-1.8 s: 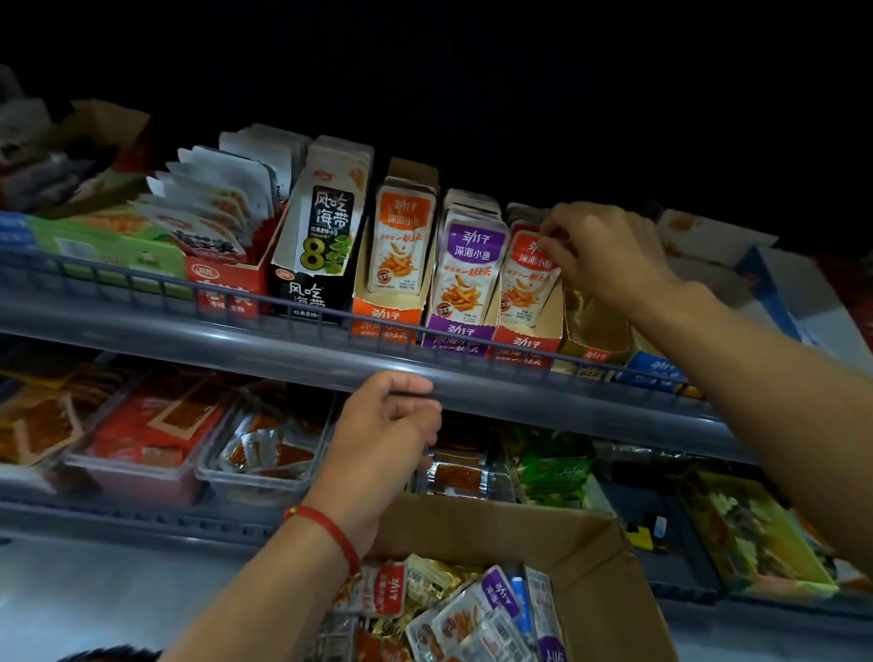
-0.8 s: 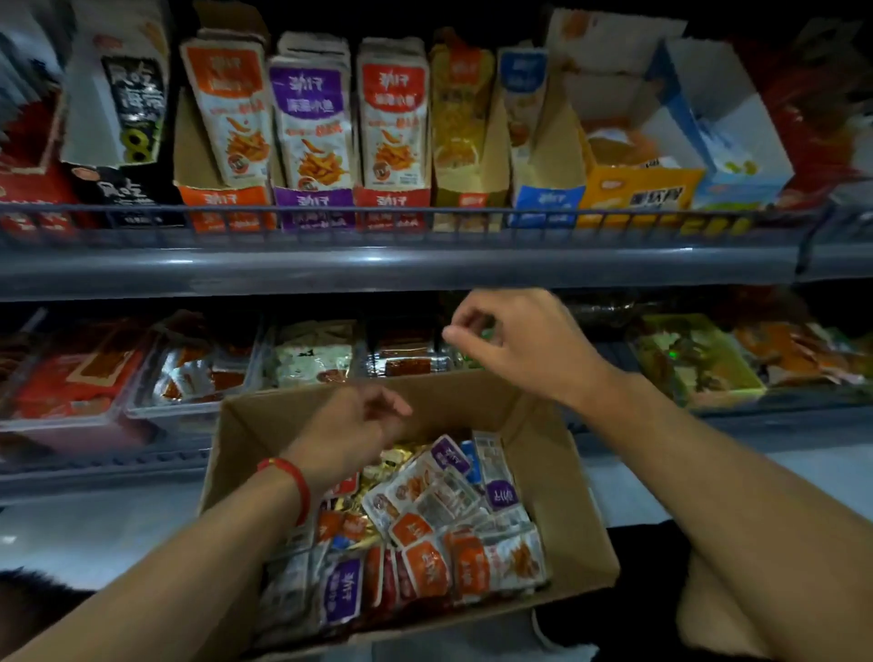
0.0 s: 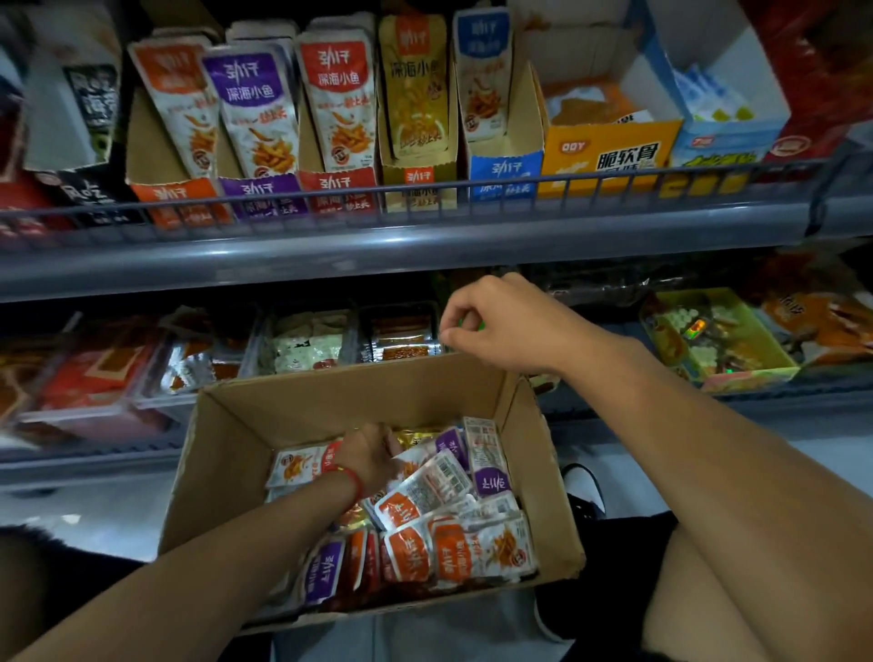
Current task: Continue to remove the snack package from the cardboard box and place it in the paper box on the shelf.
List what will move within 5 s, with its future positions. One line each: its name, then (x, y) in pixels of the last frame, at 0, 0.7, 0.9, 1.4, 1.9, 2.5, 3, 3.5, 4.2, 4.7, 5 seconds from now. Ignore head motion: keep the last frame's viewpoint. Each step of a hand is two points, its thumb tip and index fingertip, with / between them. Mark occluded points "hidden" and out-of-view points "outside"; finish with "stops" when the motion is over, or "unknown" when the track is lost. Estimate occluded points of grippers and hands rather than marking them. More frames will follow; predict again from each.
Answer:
purple-topped white snack packet: (426, 455) (369, 319) (324, 236) (241, 82) (263, 124) (260, 115) stops
purple-topped white snack packet: (308, 573) (308, 573) (308, 573) (308, 573) (308, 573) (308, 573) (323, 527) (339, 480) (324, 372) (311, 319) (217, 89)
left hand: (401, 466)/(397, 460) (319, 319)/(317, 316) (258, 259)/(253, 260) (180, 257)/(163, 239) (181, 256)/(167, 237) (303, 370)/(308, 360) unknown
right hand: (441, 329)/(441, 334) (398, 293)/(403, 295) (339, 184)/(341, 180) (214, 5)/outside (240, 58)/(238, 14) (335, 288)/(352, 280) (382, 394)/(395, 388) (387, 396)/(391, 390) (371, 319)/(366, 320) (328, 273)/(323, 258) (251, 38)/(244, 26)

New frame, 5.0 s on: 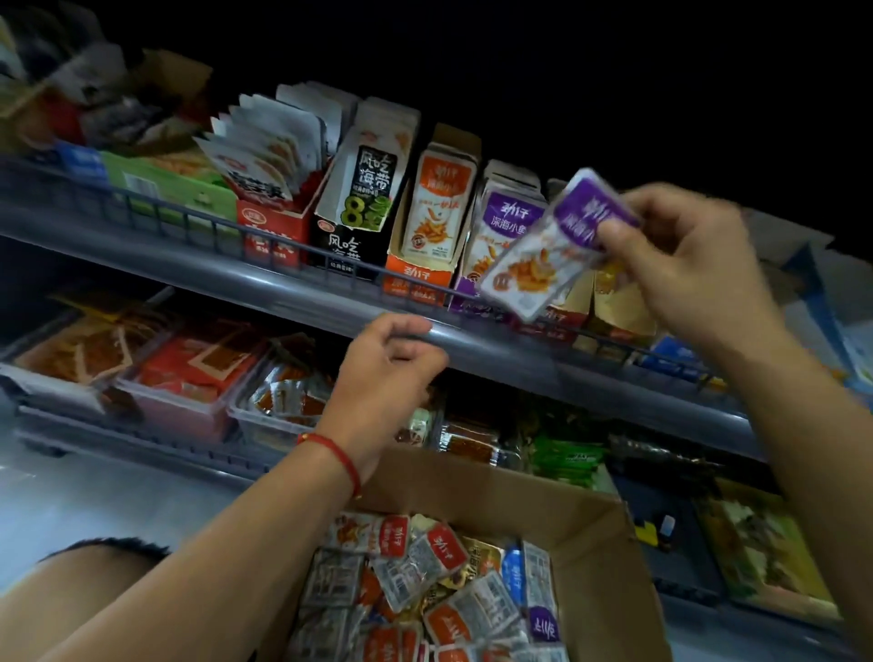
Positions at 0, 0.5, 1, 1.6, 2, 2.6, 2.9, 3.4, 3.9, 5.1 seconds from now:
purple-topped white snack packet: (557, 246) (500, 249) (501, 243) stops
orange-topped white snack packet: (375, 644) (375, 644) (375, 644) (375, 644) (375, 644) (407, 652) (504, 565) (509, 446) (453, 157) (439, 210)
left hand: (445, 350)/(435, 326) (440, 352)/(428, 326) (440, 357)/(428, 331) (445, 376)/(440, 352) (464, 588)/(471, 570) (437, 620)/(435, 600) (504, 516)/(495, 503) (486, 376)/(492, 383) (409, 350)/(413, 320) (412, 374)/(420, 349)
right hand: (603, 225)/(597, 214) (523, 227)/(524, 210) (529, 208)/(538, 184) (544, 238)/(551, 207) (534, 507)/(521, 489) (535, 548)/(520, 527) (534, 525)/(524, 490) (556, 411)/(548, 407) (483, 106)/(486, 101) (474, 178)/(476, 176)

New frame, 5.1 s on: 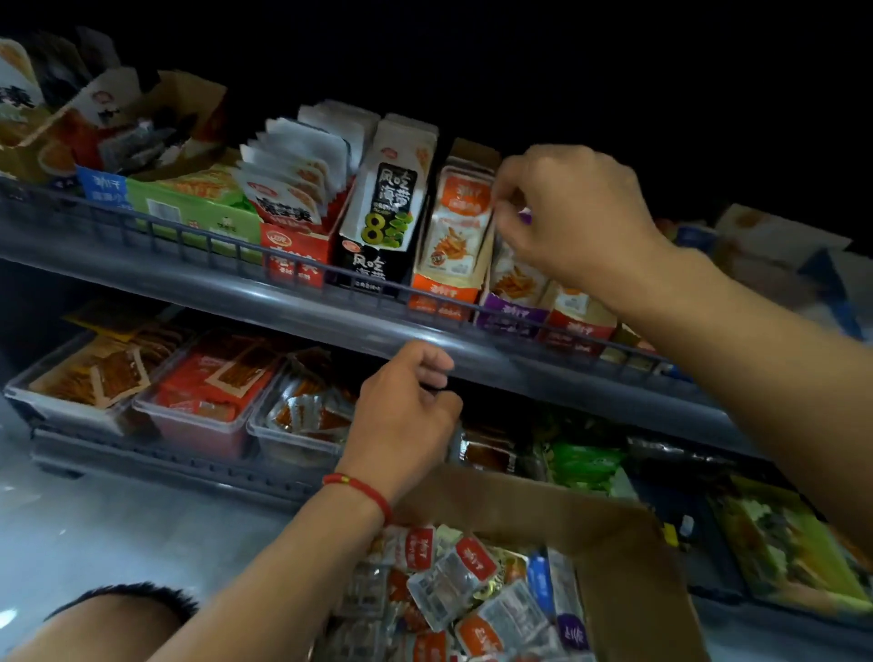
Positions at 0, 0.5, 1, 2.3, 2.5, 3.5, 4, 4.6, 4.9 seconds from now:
red-topped white snack packet: (452, 580) (478, 577) (473, 560) (622, 234) (593, 259) (582, 274) stops
orange-topped white snack packet: outside outside outside outside outside outside outside outside (569, 581)
left hand: (445, 394)/(453, 369) (492, 582)/(490, 568) (484, 554)/(483, 546) (526, 393)/(541, 349) (521, 388)/(535, 346) (520, 408)/(535, 369) (516, 590)/(528, 574) outside (539, 569)/(533, 574)
right hand: (505, 197)/(505, 193) (586, 585)/(570, 563) (603, 550)/(586, 536) (675, 203)/(675, 183) (627, 224)/(630, 206) (629, 235)/(634, 213) (608, 468)/(603, 458) (597, 520)/(585, 512) (598, 542)/(582, 522)

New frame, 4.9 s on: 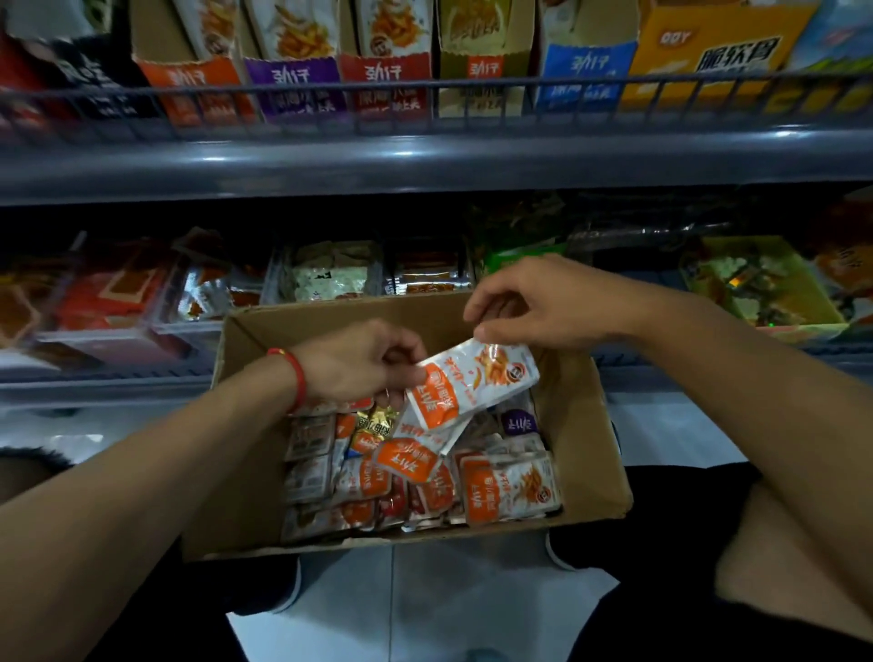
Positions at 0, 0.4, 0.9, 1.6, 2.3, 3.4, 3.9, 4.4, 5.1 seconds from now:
orange-topped white snack packet: (472, 378) (459, 296) (353, 230) outside outside stops
red-topped white snack packet: (336, 394) (336, 394) (336, 394) (336, 394) (336, 394) (350, 390) (364, 399) (402, 301) outside
left hand: (429, 375)/(426, 381) (411, 297)/(396, 297) (317, 188)/(321, 175) (98, 104)/(71, 76) (104, 107)/(72, 77) (355, 400)/(352, 387) (373, 420)/(357, 371) (412, 342)/(375, 256) (267, 190)/(213, 118)
right hand: (476, 332)/(465, 318) (475, 290)/(472, 284) (389, 171)/(388, 143) outside outside (440, 317)/(442, 322) (440, 324)/(441, 329) (423, 285)/(420, 278) outside

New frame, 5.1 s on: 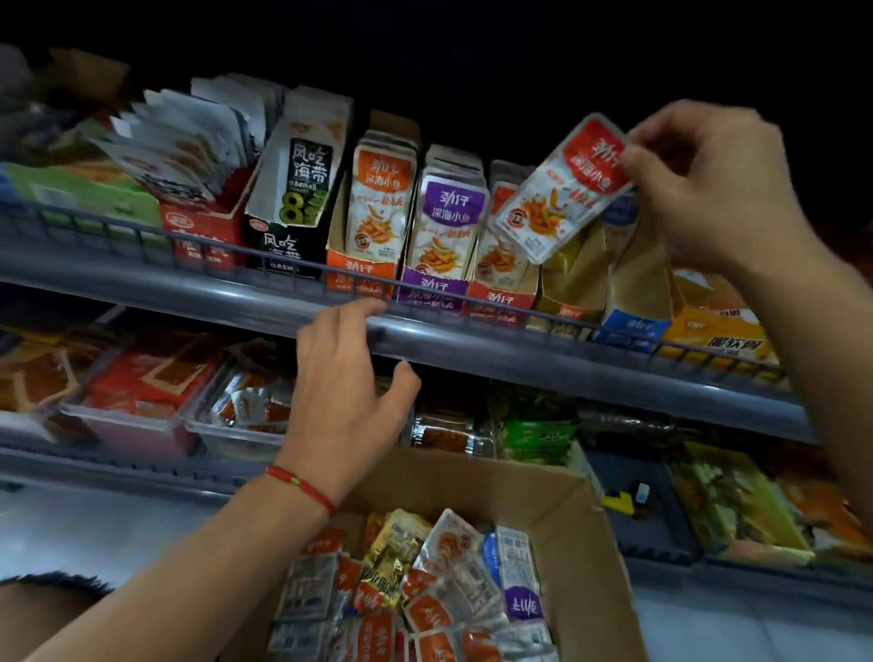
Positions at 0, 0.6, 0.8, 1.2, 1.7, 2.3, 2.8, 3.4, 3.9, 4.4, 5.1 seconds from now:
red-topped white snack packet: (565, 190) (504, 241) (507, 238) stops
orange-topped white snack packet: (441, 553) (441, 553) (441, 553) (441, 553) (441, 553) (458, 550) (469, 514) (473, 443) (451, 353) (388, 162) (373, 207)
left hand: (405, 364)/(382, 306) (396, 358)/(375, 290) (398, 357)/(379, 289) (402, 374)/(389, 309) (442, 500)/(447, 474) (446, 573)/(436, 545) (458, 539)/(455, 513) (459, 456)/(453, 437) (398, 350)/(417, 360) (322, 311)/(333, 312) (320, 315)/(327, 307)
right hand: (627, 147)/(625, 139) (529, 197)/(532, 187) (535, 197)/(539, 182) (548, 198)/(550, 172) (516, 469)/(508, 457) (525, 511)/(510, 493) (501, 531)/(514, 518) (534, 435)/(524, 432) (520, 336)/(510, 333) (418, 101)/(425, 100) (381, 150)/(393, 150)

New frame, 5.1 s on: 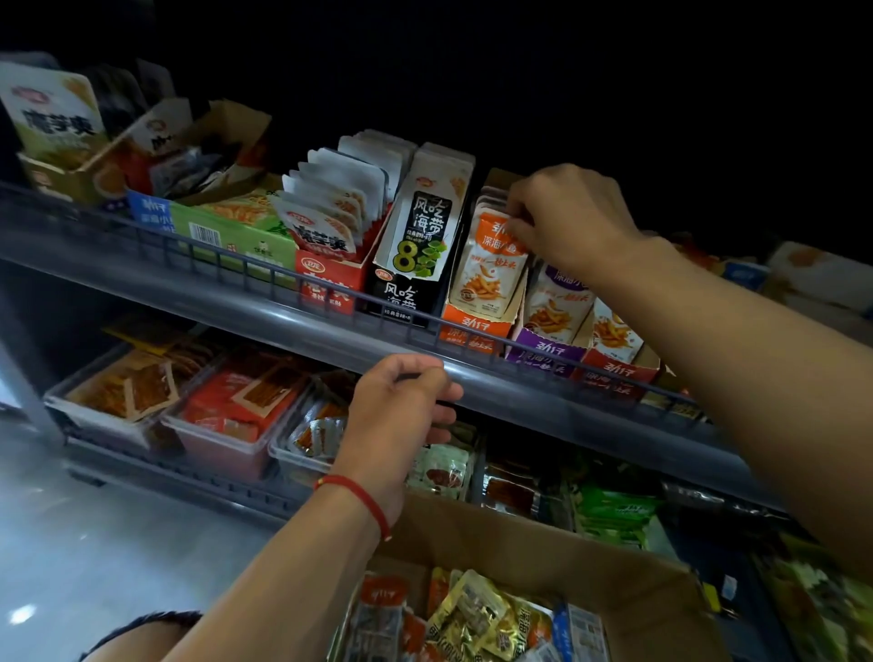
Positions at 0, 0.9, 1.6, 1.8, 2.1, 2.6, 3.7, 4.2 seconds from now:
gold foil snack packet: (468, 613) (468, 613) (483, 615) (497, 609) (600, 595) (611, 536) (700, 293) (680, 307)
left hand: (441, 373)/(448, 365) (491, 467)/(495, 459) outside/(466, 588) (504, 619)/(486, 605) (611, 598)/(609, 587) (597, 513)/(610, 485) (524, 460)/(558, 429) (532, 448)/(548, 419)
right hand: (508, 211)/(519, 210) (564, 404)/(553, 394) (632, 614)/(604, 573) (627, 616)/(598, 575) (615, 600)/(602, 571) (651, 540)/(645, 497) (745, 256)/(741, 239) (715, 274)/(715, 253)

